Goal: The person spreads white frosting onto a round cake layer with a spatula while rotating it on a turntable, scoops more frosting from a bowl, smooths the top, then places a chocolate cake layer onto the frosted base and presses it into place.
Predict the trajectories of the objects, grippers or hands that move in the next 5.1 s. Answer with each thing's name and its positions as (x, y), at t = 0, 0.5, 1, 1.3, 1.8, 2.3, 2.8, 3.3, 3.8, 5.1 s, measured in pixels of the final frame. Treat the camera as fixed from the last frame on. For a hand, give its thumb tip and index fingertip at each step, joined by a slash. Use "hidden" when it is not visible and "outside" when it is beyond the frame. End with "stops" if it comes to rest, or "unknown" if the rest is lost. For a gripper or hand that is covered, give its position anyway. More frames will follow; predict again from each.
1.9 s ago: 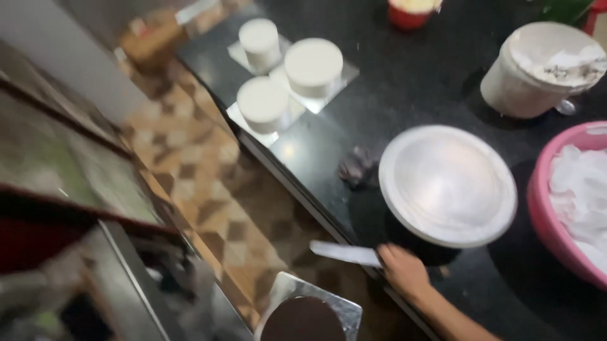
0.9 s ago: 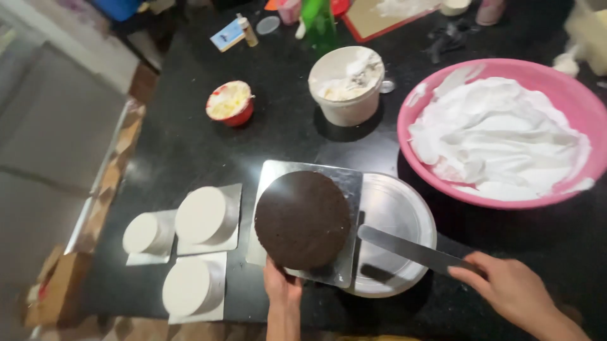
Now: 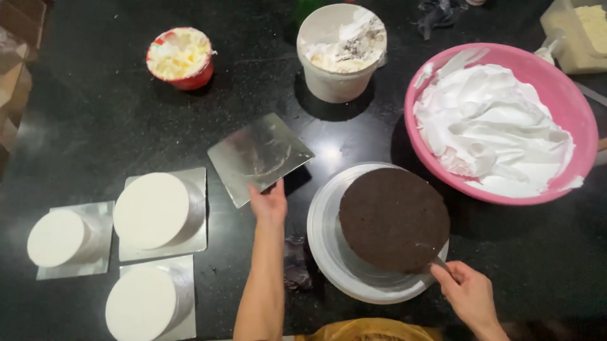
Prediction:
round chocolate cake layer: (394, 219) (379, 227) (376, 225) (376, 225) (376, 225) (374, 226) (372, 227) (377, 227) (374, 229) (368, 227)
long metal icing spatula: (439, 264) (425, 272) (515, 300) (492, 278) (461, 259) (488, 282) stops
round silver cake turntable: (376, 234) (378, 232) (372, 226) (374, 229) (378, 232) (390, 241) stops
left hand: (247, 182)/(257, 169) (311, 196)/(320, 197) (320, 177)/(316, 190) (383, 309)/(380, 301) (332, 277)/(340, 286) (344, 218)/(325, 197) (349, 217)/(332, 193) (338, 218)/(321, 190) (356, 215)/(337, 189) (348, 221)/(327, 196)
right hand: (434, 268)/(436, 275) (421, 275)/(430, 277) (531, 329)/(539, 331) (505, 304)/(502, 307) (462, 273)/(456, 253) (426, 217)/(418, 189) (420, 221)/(422, 187) (436, 210)/(427, 180) (422, 231)/(423, 195) (422, 230)/(418, 195)

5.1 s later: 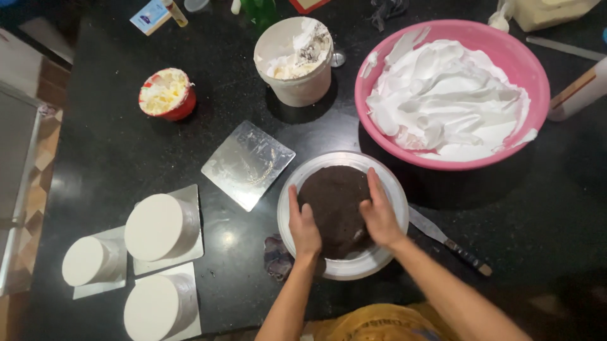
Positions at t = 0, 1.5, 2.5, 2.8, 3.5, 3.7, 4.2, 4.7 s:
round chocolate cake layer: (336, 210) (341, 212) stops
left hand: (306, 204)/(291, 187) (302, 211)/(283, 192) (302, 196)/(280, 173) (288, 186)/(293, 191) (281, 223)/(269, 206) (293, 238)/(278, 214) (305, 207)/(293, 188) (301, 211)/(283, 193)
right hand: (368, 200)/(372, 172) (366, 219)/(370, 172) (357, 227)/(360, 175) (375, 210)/(379, 170) (372, 193)/(370, 169) (382, 187)/(375, 167) (365, 189)/(358, 168) (390, 192)/(383, 164)

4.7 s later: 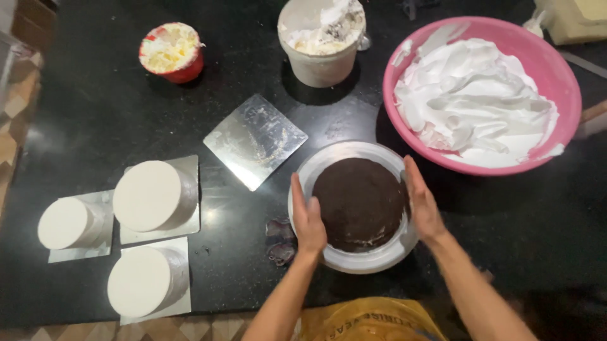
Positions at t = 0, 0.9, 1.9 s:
left hand: (314, 197)/(295, 176) (327, 202)/(306, 179) (327, 199)/(304, 174)
right hand: (416, 190)/(405, 158) (414, 202)/(404, 171) (388, 201)/(395, 164)

